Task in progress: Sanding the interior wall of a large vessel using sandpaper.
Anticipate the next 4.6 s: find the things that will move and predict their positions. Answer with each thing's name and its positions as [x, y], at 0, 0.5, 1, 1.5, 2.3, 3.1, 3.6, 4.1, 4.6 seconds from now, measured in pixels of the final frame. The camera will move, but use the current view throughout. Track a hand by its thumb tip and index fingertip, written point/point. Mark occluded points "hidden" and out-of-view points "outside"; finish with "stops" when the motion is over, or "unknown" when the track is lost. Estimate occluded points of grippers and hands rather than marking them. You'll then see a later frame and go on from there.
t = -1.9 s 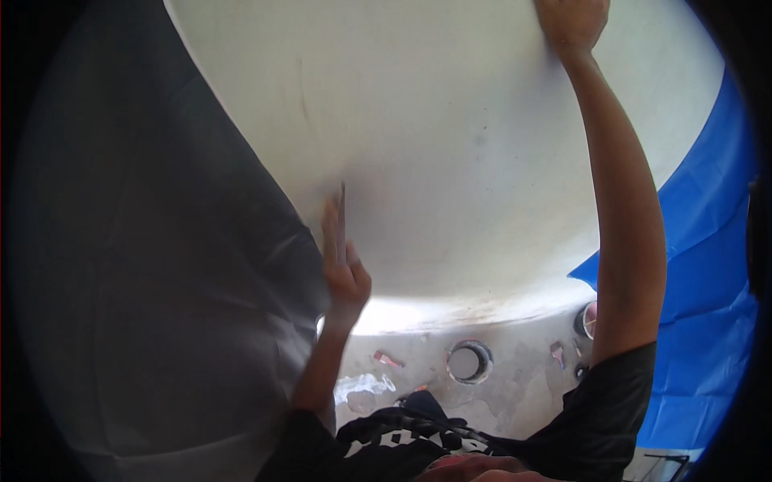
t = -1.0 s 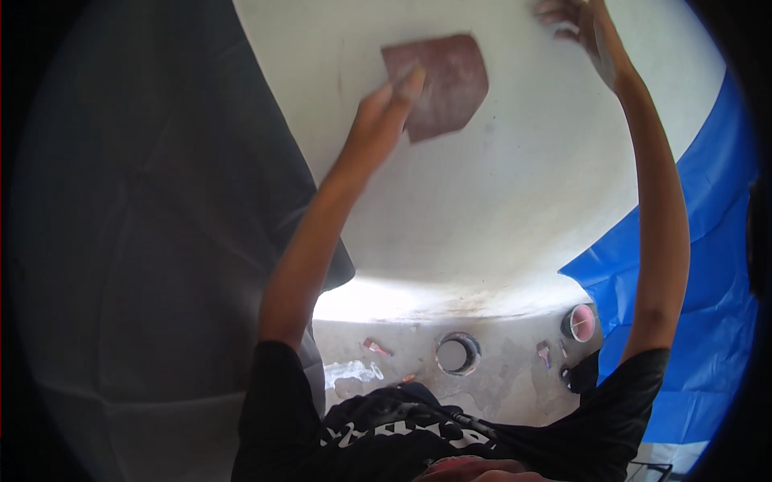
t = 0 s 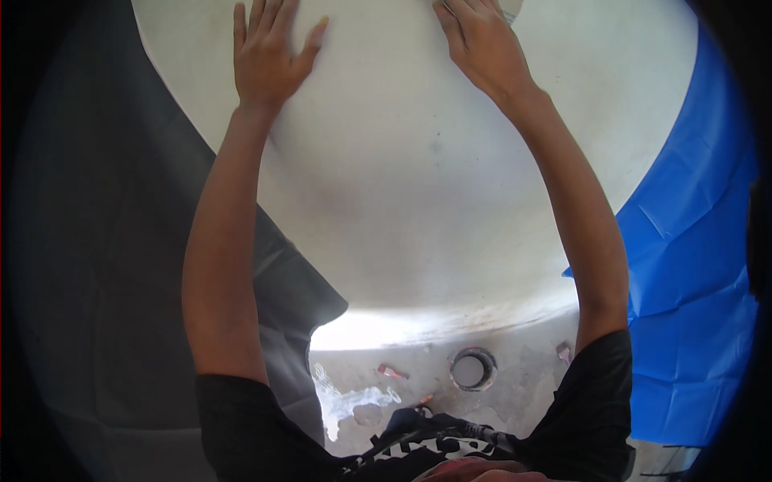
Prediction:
sandpaper sheet: [509, 8] [428, 150] [567, 58] [515, 128] [394, 100] [429, 146] [382, 172] [385, 282] [371, 167]
right hand: [453, 16]/outside [443, 172]/[417, 148] [568, 72]/[576, 48] [487, 144]/[505, 115] [384, 126]/[369, 88] [409, 181]/[406, 139] [378, 195]/[359, 164] [394, 291]/[381, 269] [365, 201]/[348, 169]

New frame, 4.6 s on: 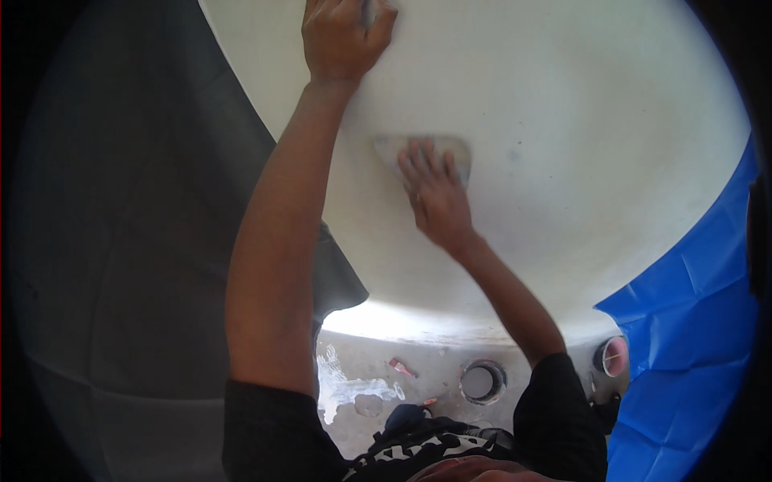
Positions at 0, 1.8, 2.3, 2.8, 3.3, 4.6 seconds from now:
sandpaper sheet: [425, 159] hidden [515, 49] [458, 238] [507, 73] [551, 20]
left hand: outside [395, 20]/outside [411, 22]/outside [403, 22]/outside [397, 26]/outside [392, 25]/outside

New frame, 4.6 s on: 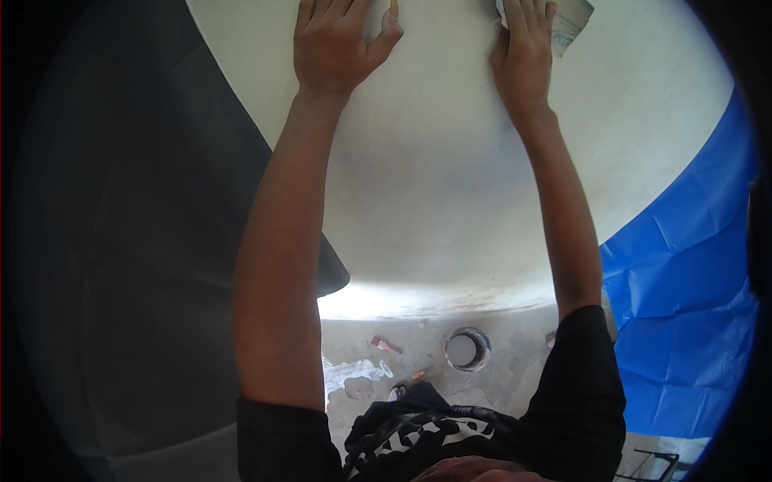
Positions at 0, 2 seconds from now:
left hand: [388, 8]/outside [352, 27]/outside

